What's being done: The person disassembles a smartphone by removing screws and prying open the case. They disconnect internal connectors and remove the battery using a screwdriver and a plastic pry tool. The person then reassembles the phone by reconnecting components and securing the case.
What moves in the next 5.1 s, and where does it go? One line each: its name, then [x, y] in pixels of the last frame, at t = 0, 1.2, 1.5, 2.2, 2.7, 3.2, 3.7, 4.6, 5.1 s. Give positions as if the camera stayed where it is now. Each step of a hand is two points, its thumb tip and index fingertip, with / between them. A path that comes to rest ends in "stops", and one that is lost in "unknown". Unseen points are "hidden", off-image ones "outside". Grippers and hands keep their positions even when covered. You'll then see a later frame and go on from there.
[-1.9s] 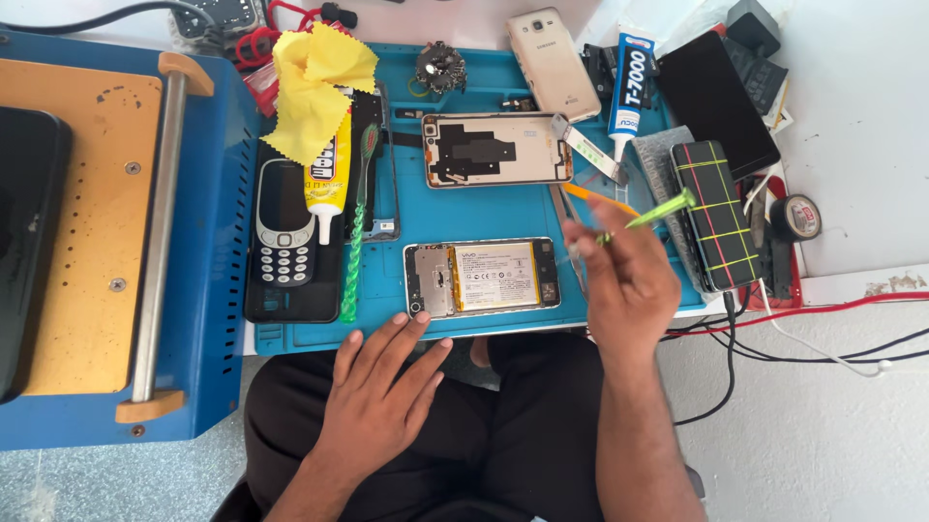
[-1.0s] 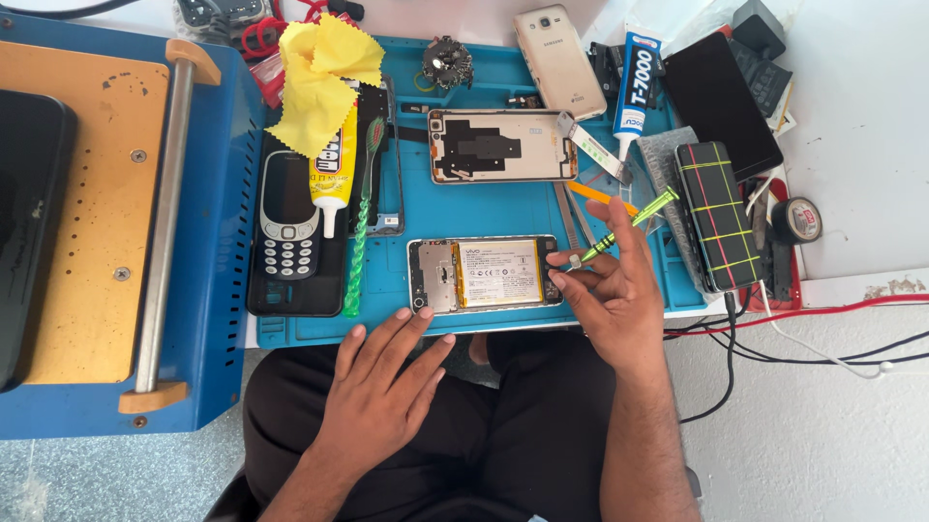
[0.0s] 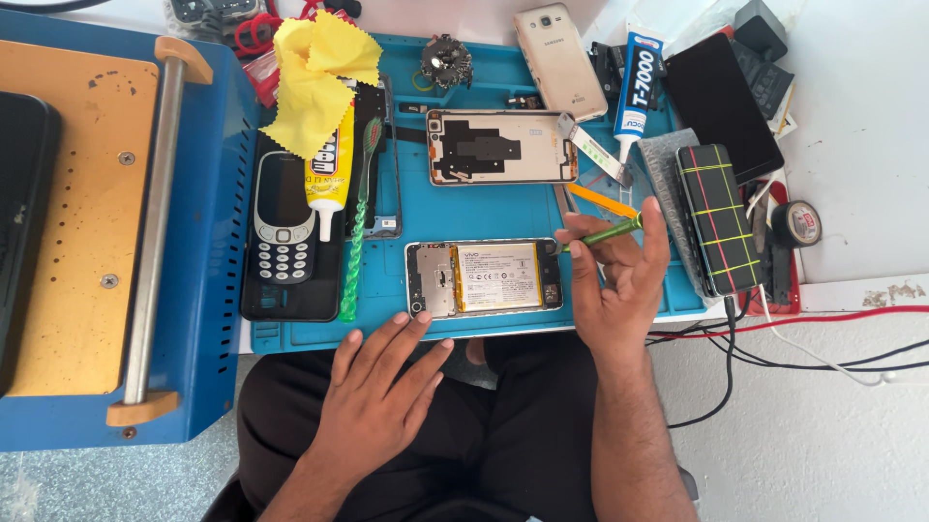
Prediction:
right hand: [577, 245]/[649, 200] [568, 246]/[615, 203] [569, 226]/[622, 193] [579, 234]/[613, 198] [576, 247]/[617, 205] [568, 231]/[620, 195] [595, 244]/[624, 203] [599, 239]/[641, 196] [576, 238]/[676, 190]

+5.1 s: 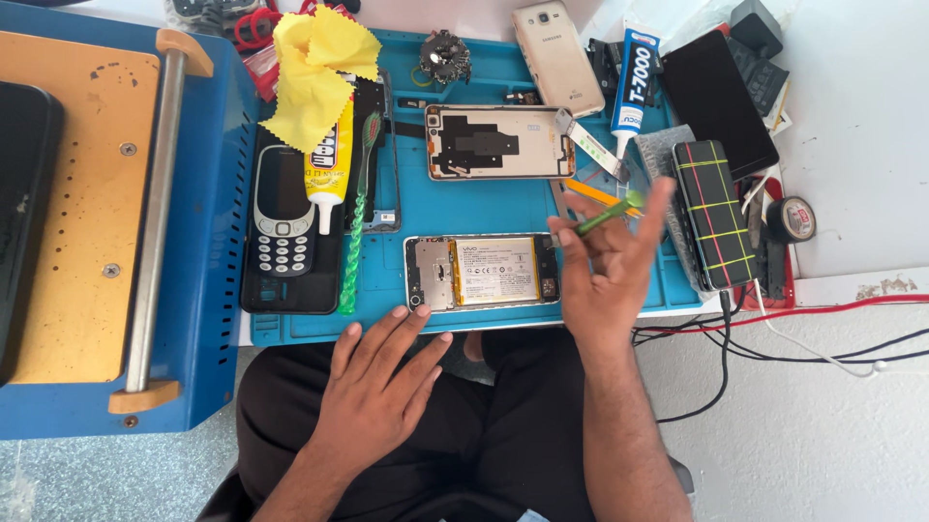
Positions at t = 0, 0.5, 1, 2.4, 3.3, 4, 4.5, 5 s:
green precision screwdriver: [599, 220] [613, 227] [607, 227] [631, 224] [581, 235] [566, 231] [563, 233] [548, 222]
left hand: [434, 373]/[442, 338] [426, 371]/[433, 336] [426, 372]/[433, 338] [427, 373]/[434, 338] [429, 376]/[438, 346] [426, 373]/[435, 344] [421, 376]/[430, 348] [412, 368]/[420, 340]
right hand: [566, 232]/[664, 184] [560, 263]/[595, 202] [551, 275]/[611, 187] [606, 242]/[630, 191] [556, 240]/[616, 200] [539, 234]/[587, 195] [562, 226]/[595, 184] [547, 229]/[577, 190]

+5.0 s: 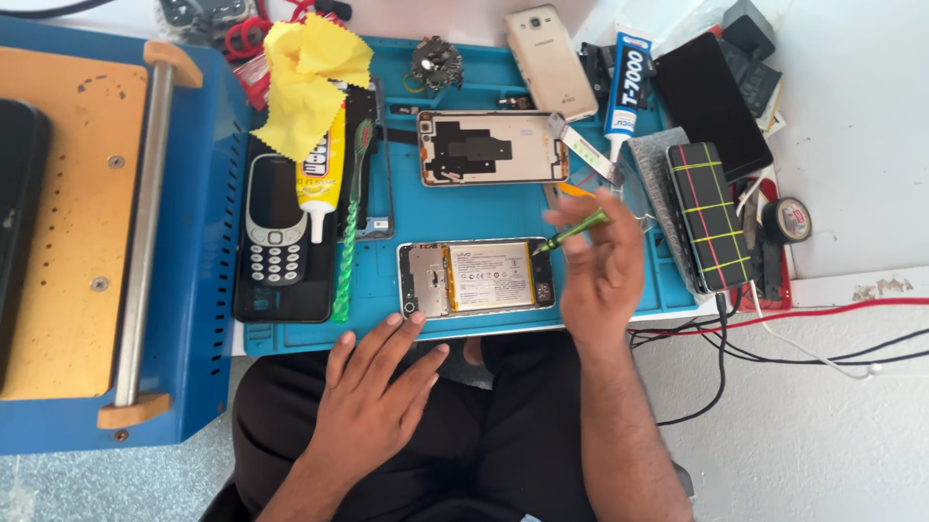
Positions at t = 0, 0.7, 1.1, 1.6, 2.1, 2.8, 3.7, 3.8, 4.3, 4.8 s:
green precision screwdriver: [572, 231] [583, 235] [565, 230] [577, 226] [582, 213] [614, 223] [609, 215] [611, 217] [609, 219] [604, 219]
left hand: [431, 381]/[440, 352] [441, 372]/[449, 346] [430, 369]/[438, 343] [432, 361]/[440, 335] [435, 362]/[443, 337] stops
right hand: [570, 238]/[602, 198] [574, 228]/[602, 194] [574, 234]/[592, 196] [562, 228]/[594, 188] [559, 229]/[615, 184] [569, 252]/[599, 204] [553, 267]/[609, 182] [554, 267]/[610, 182] [567, 265]/[609, 184] [575, 267]/[601, 191]

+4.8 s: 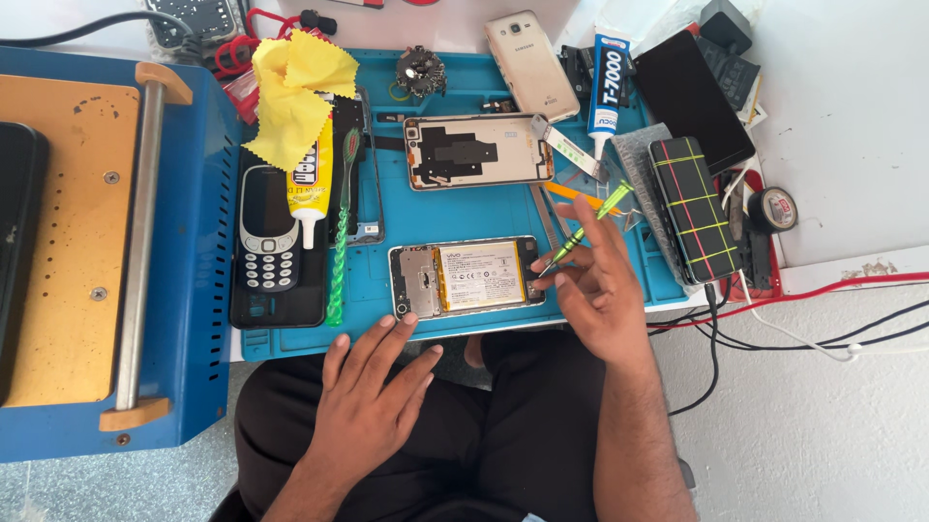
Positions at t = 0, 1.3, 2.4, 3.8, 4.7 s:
green precision screwdriver: [586, 226] [622, 231] [488, 217] [503, 238] [503, 238]
opened smartphone with exposed battery: [467, 277] [467, 277] [467, 277] [500, 296] [420, 369]
small black speaker module: [531, 270] [531, 270] [531, 270] [569, 314] [431, 452]
left hand: [428, 380]/[435, 355] [428, 381]/[435, 354] [448, 390]/[456, 360] [448, 396]/[462, 373] [407, 394]/[447, 341]
right hand: [561, 276]/[581, 199] [599, 261]/[623, 202] [532, 243]/[488, 227] [551, 295]/[550, 280] [518, 364]/[506, 361]

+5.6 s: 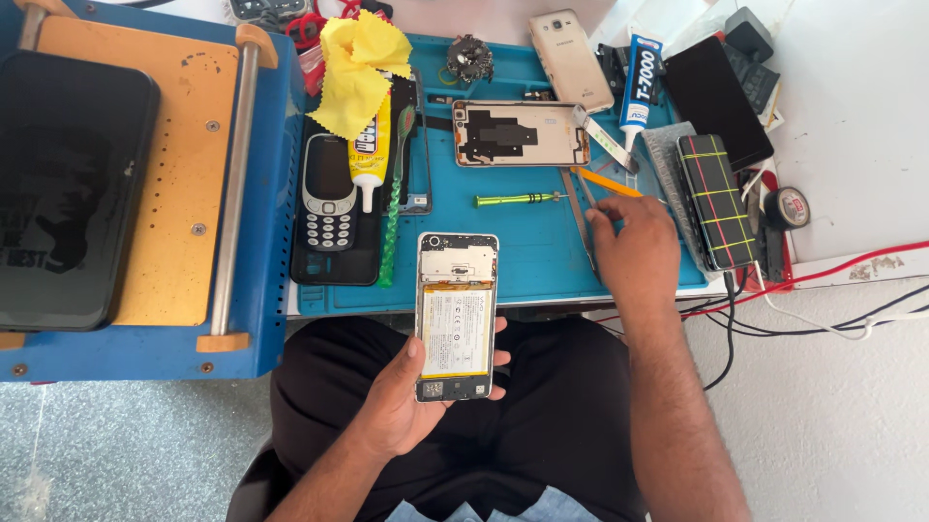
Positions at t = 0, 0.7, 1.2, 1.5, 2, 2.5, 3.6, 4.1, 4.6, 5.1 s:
opened smartphone with exposed battery: [456, 316] [455, 318] [452, 316] [451, 318] [451, 316] [455, 325] [451, 313] [444, 311] [460, 323] [486, 338]
metal tweezers: [592, 203] [659, 239] [654, 230] [647, 237] [645, 271] [677, 402] [588, 379] [557, 405] [553, 393] [550, 368]
small black speaker module: [453, 389] [454, 388] [450, 388] [450, 390] [451, 389] [454, 401] [449, 391] [446, 388] [451, 394] [462, 411]
left hand: [412, 338]/[471, 301] [409, 330]/[471, 298] [405, 332]/[468, 299] [405, 332]/[468, 300] [401, 333]/[468, 298] [409, 344]/[472, 305] [402, 331]/[468, 296] [408, 337]/[457, 292] [426, 353]/[472, 315] [449, 357]/[484, 328]
right hand: [593, 215]/[601, 209] [662, 240]/[670, 229] [659, 239]/[652, 235] [645, 231]/[647, 242] [651, 288]/[650, 243] [660, 361]/[656, 336] [561, 380]/[556, 378] [525, 390]/[527, 390] [520, 391]/[521, 391] [521, 403]/[515, 392]

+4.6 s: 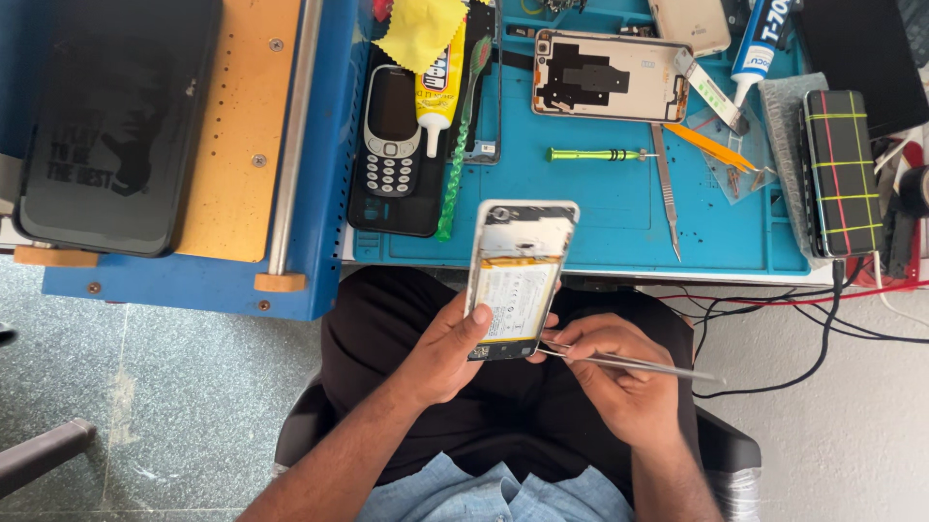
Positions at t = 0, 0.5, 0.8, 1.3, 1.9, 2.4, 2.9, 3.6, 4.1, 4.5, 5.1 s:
opened smartphone with exposed battery: [517, 280] [540, 298] [540, 299] [526, 292] [512, 288] [515, 286] [517, 282] [512, 284] [525, 297] [528, 346] [521, 354]
metal tweezers: [634, 364] [616, 339] [614, 336] [605, 337] [614, 336] [618, 375] [622, 417] [692, 263] [708, 352] [729, 359] [670, 329]
small black speaker module: [502, 349] [510, 367] [511, 370] [508, 368] [503, 365] [506, 364] [529, 362] [634, 232] stops
left hand: [481, 307]/[530, 273] [502, 313]/[539, 288] [496, 304]/[544, 292] [478, 293]/[545, 278] [449, 296]/[538, 280] [453, 294]/[540, 279] [455, 290]/[547, 280] [445, 288]/[539, 273] [469, 301]/[552, 287] [485, 301]/[566, 309] [479, 303]/[561, 315]
right hand: [570, 355]/[572, 355] [569, 367]/[563, 355] [572, 366]/[572, 353] [584, 357]/[586, 351] [587, 350]/[593, 344] [584, 385]/[568, 353] [553, 383]/[562, 345] [646, 263]/[672, 236] [657, 323]/[621, 319] [675, 313]/[628, 296] [613, 326]/[625, 314]

